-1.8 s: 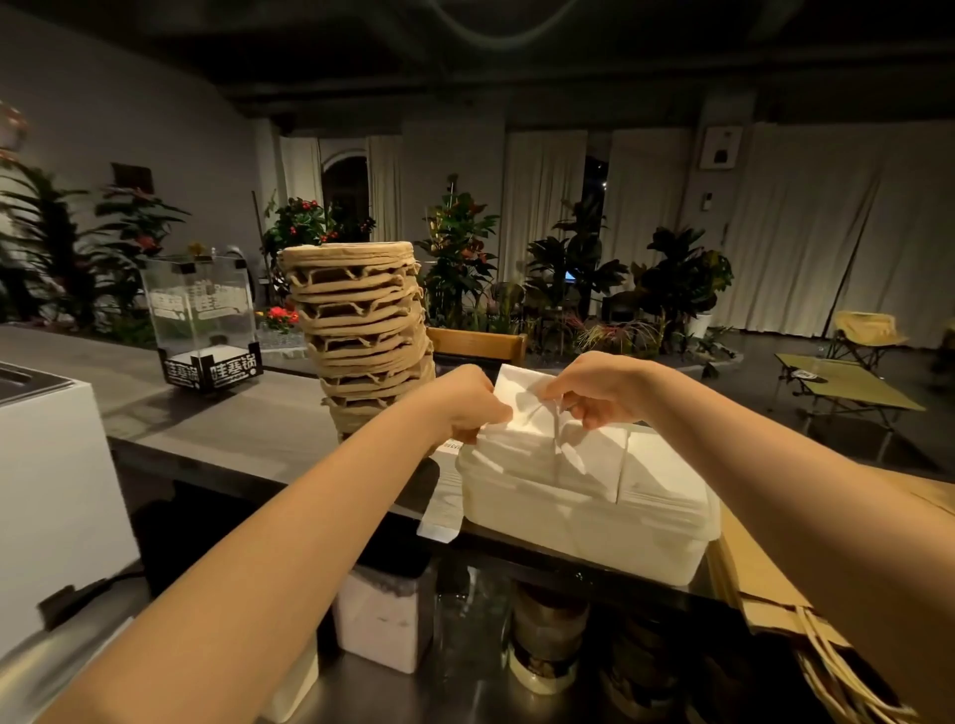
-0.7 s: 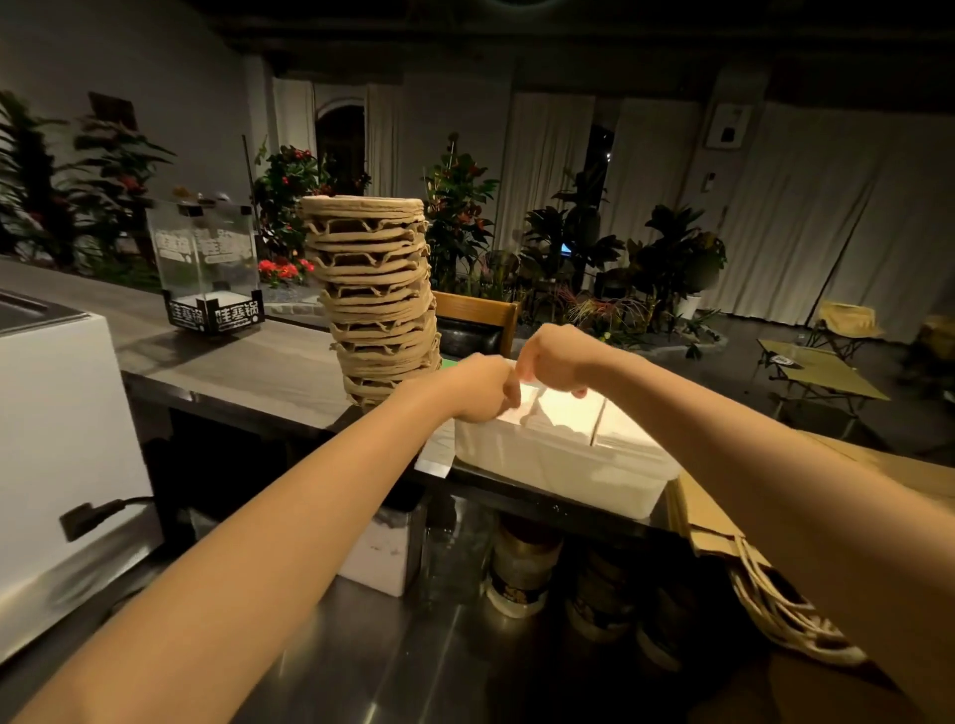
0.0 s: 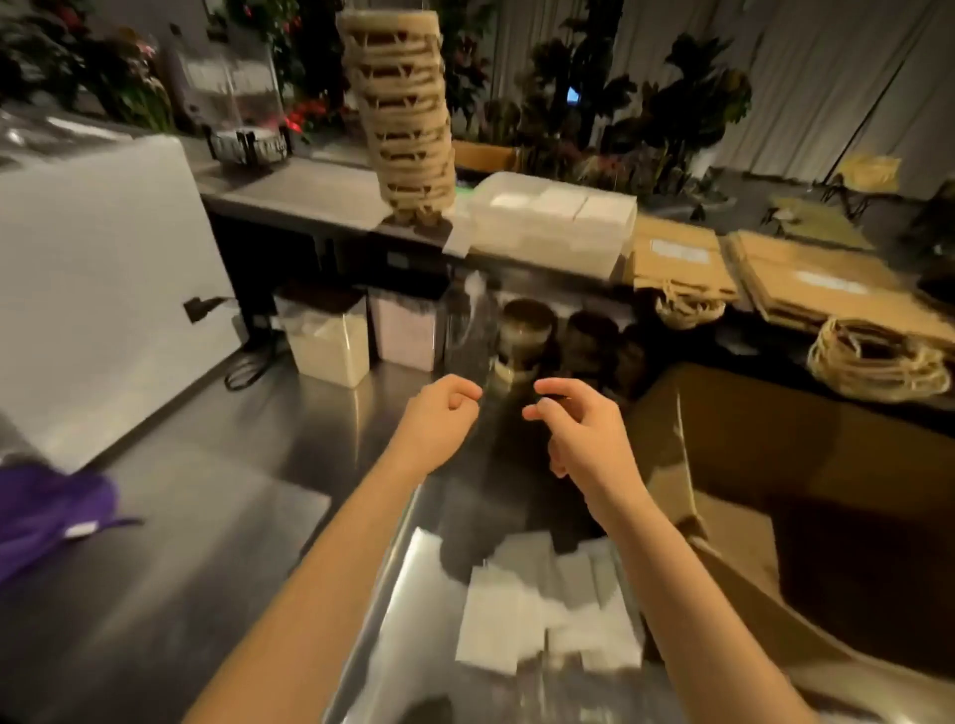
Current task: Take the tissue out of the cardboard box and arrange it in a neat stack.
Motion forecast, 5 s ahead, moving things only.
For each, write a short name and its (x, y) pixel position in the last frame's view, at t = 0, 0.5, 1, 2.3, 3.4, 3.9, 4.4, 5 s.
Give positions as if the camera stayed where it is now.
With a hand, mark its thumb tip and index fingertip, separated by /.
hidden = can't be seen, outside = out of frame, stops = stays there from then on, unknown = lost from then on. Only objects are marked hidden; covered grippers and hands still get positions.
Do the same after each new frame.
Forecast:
stack of white tissues: (500, 620) (500, 620) (505, 622) (480, 621) (500, 623) (482, 623) (492, 629) (489, 617)
left hand: (471, 399)/(482, 393) (456, 608)/(459, 582) (491, 628)/(478, 596) (490, 604)/(483, 592) (502, 657)/(503, 632) (473, 611)/(476, 612) (485, 590)/(500, 607) (489, 591)/(494, 582)
right hand: (542, 399)/(533, 383) (527, 626)/(534, 599) (533, 623)/(550, 594) (492, 591)/(504, 592) (532, 557)/(517, 569) (556, 532)/(544, 530) (524, 567)/(521, 581) (501, 579)/(524, 550)

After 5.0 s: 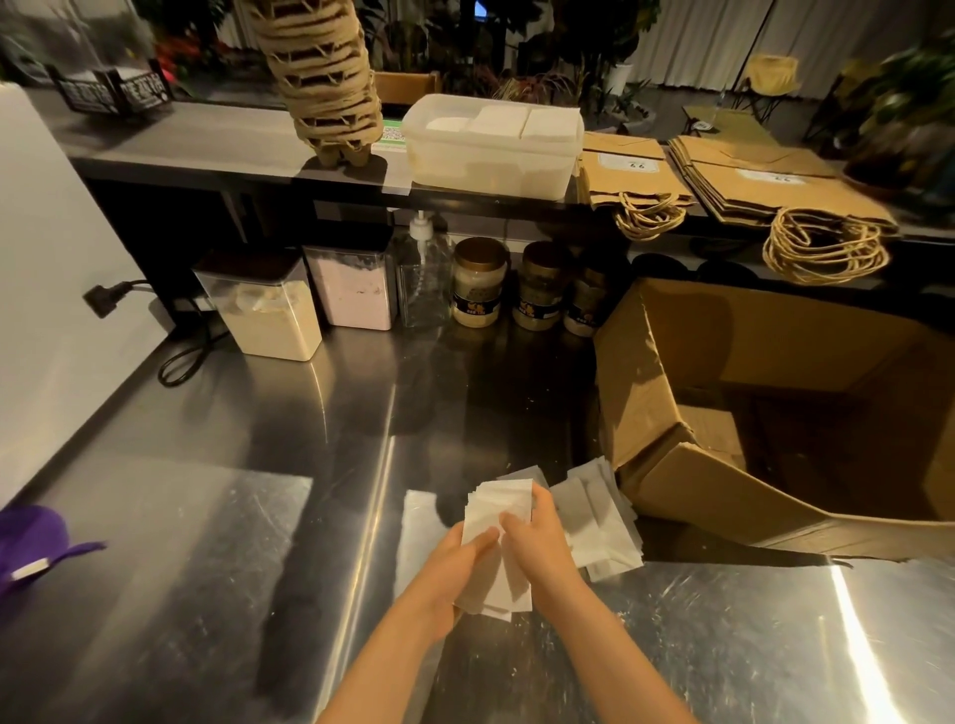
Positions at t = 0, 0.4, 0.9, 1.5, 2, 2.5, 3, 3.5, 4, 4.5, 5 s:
stack of white tissues: (497, 548) (493, 548) (485, 544) (446, 542) (446, 546) (461, 550) (470, 549) (460, 555) (459, 558) (464, 557) (469, 556)
small bunch of white tissues: (525, 475) (525, 475) (525, 475) (516, 511) (515, 522) (483, 519) hidden hidden hidden hidden hidden
small bunch of white tissues: hidden hidden hidden (590, 506) (590, 506) (590, 506) (590, 506) (591, 501) (577, 512) (575, 501) (521, 524)
left hand: (495, 524)/(498, 516) (500, 530)/(500, 523) (496, 529)/(502, 529) (449, 523)/(451, 523) (444, 530)/(446, 527) (450, 498)/(470, 508) (485, 533)/(473, 525) (466, 540)/(459, 531) (466, 540)/(461, 533) (464, 533)/(460, 534) (468, 525)/(473, 524)
right hand: (504, 512)/(520, 480) (507, 507)/(528, 471) (497, 515)/(510, 484) (524, 529)/(538, 485) (528, 527)/(530, 524) (499, 521)/(493, 525) (491, 534)/(489, 539) (584, 520)/(607, 489) (576, 523)/(573, 525) (584, 501)/(587, 489) (531, 519)/(526, 512)

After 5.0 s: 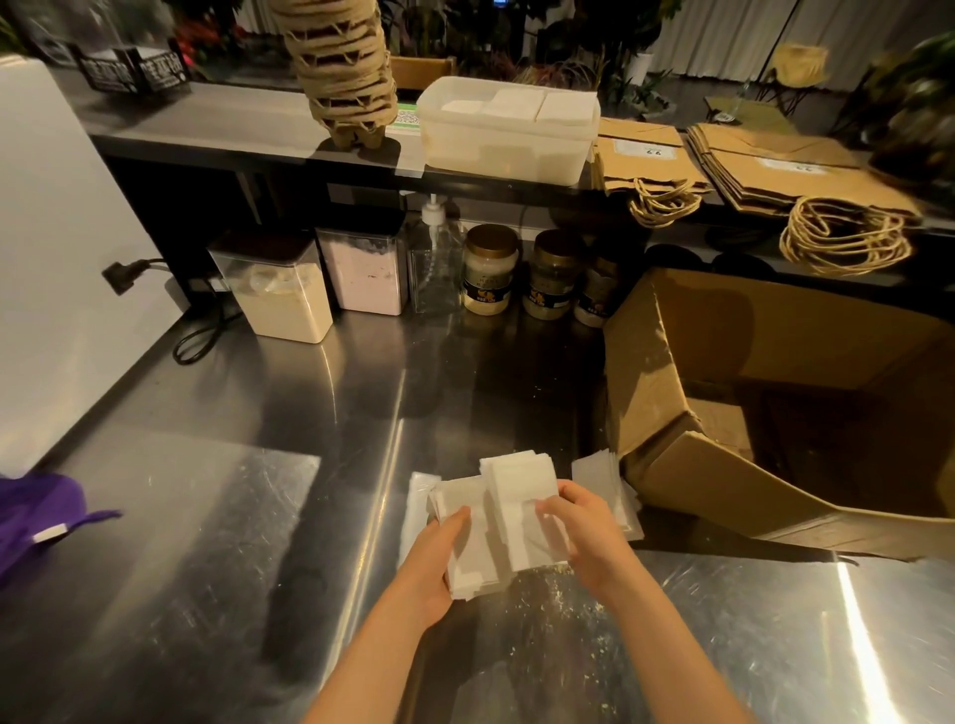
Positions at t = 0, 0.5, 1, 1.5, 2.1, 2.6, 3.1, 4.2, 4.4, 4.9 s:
small bunch of white tissues: (606, 490) (606, 490) (596, 494) (592, 493) (585, 480) (477, 511) hidden hidden hidden hidden
small bunch of white tissues: (543, 512) (543, 512) (543, 512) (543, 512) (543, 512) (543, 512) (543, 512) (543, 512) (543, 512) (519, 515)
left hand: (471, 507)/(476, 507) (488, 505)/(489, 506) (468, 519)/(467, 508) (470, 521)/(465, 513) (475, 524)/(468, 520) (463, 509)/(477, 501) (466, 513)/(469, 501) (434, 476)/(476, 483) (468, 502)/(459, 497) (458, 513)/(449, 507)
right hand: (534, 503)/(529, 496) (498, 523)/(507, 519) (606, 501)/(627, 500) (594, 503)/(624, 505) (592, 486)/(591, 488) (496, 527)/(506, 512) (508, 532)/(523, 541) (496, 528)/(503, 514) (512, 501)/(527, 495) (524, 540)/(557, 514)

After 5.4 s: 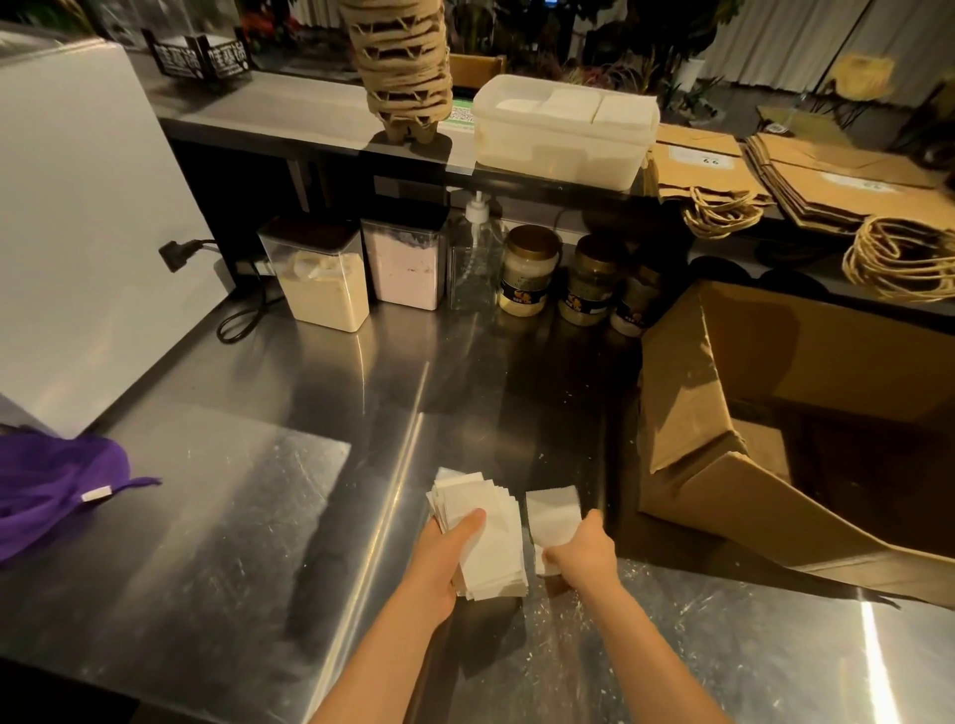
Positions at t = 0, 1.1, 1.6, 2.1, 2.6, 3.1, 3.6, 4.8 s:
stack of white tissues: (483, 537) (486, 513) (486, 514) (487, 547) (482, 552) (486, 544) (502, 529) (486, 493)
left hand: (486, 513)/(472, 504) (494, 504)/(483, 486) (491, 542)/(468, 488) (426, 484)/(464, 497) (466, 502)/(477, 485) (460, 490)/(485, 520) (497, 557)/(483, 498) (479, 512)/(476, 466)
right hand: (543, 550)/(583, 518) (485, 546)/(505, 511) (529, 547)/(521, 503) (520, 561)/(514, 523) (502, 554)/(498, 474) (521, 555)/(511, 516) (524, 549)/(522, 513) (496, 520)/(508, 445)

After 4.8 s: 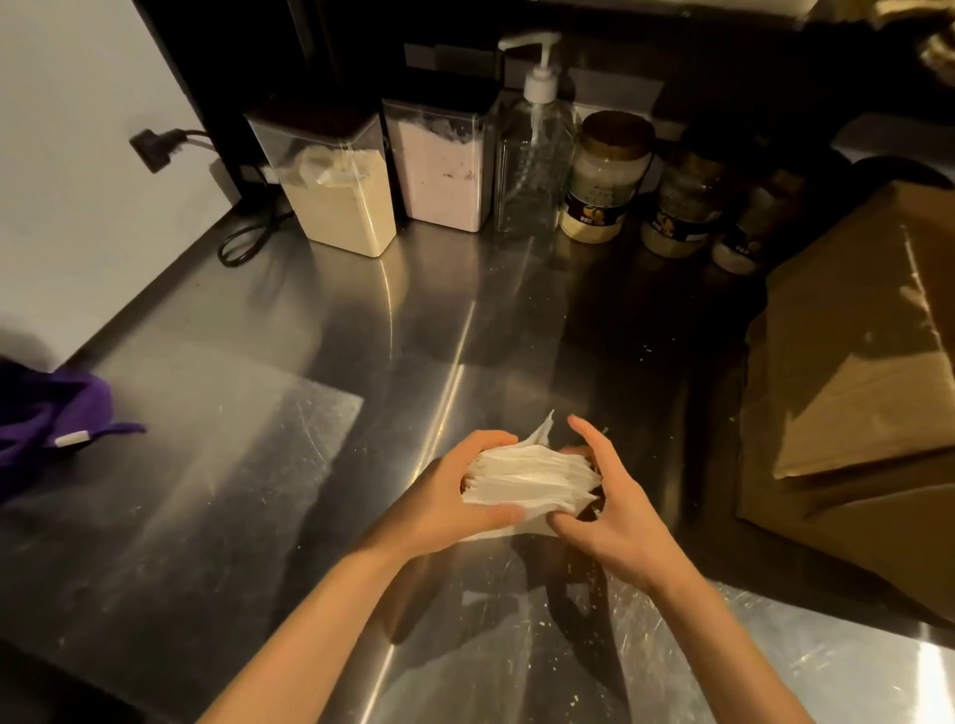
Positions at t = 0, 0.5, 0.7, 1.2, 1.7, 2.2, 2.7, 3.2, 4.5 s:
stack of white tissues: (530, 481) (527, 499) (529, 487) (537, 475) (535, 477) (532, 484) (534, 481) (552, 419) outside
left hand: (519, 506)/(519, 444) (500, 481)/(531, 466) (530, 506)/(519, 430) (510, 506)/(507, 452) (521, 512)/(504, 421) (515, 515)/(506, 423) (522, 509)/(519, 456) (549, 436)/(565, 372) outside
right hand: (540, 517)/(563, 419) (534, 526)/(551, 410) (535, 508)/(546, 432) (545, 502)/(588, 415) (537, 503)/(592, 407) (538, 510)/(586, 414) (542, 513)/(555, 446) (548, 456)/(553, 397) outside

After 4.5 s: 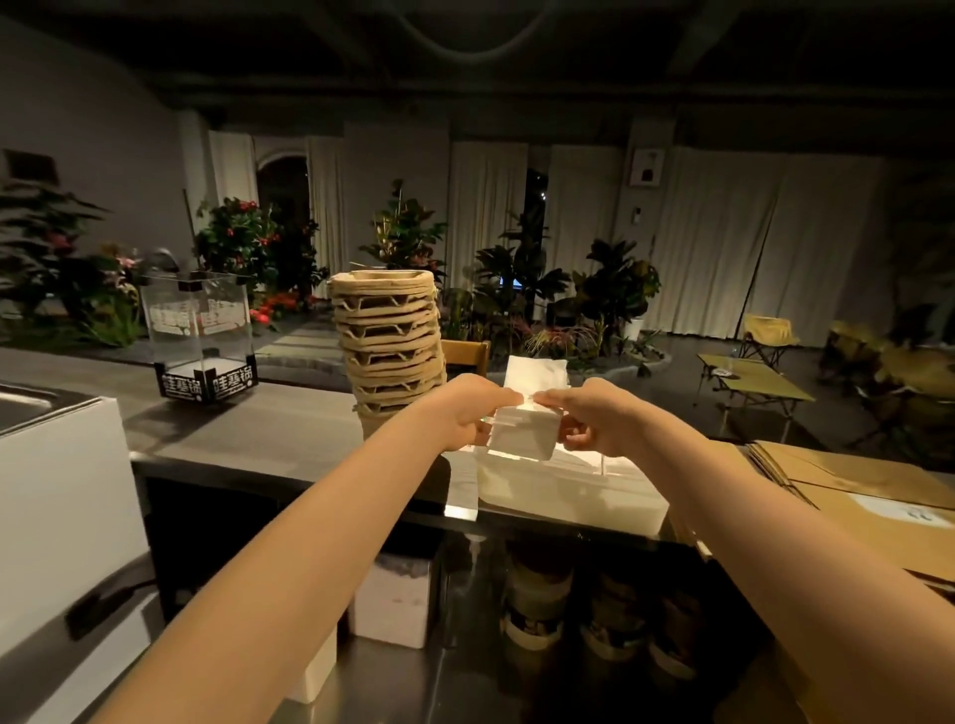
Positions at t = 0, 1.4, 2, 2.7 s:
stack of white tissues: (530, 406) (522, 409) (515, 420) (517, 421)
left hand: (523, 404)/(515, 403) (514, 417)/(506, 388) (513, 432)/(520, 431) (513, 436)/(519, 432)
right hand: (529, 403)/(539, 414) (523, 439)/(531, 441) (523, 431)/(514, 426) (532, 424)/(513, 405)

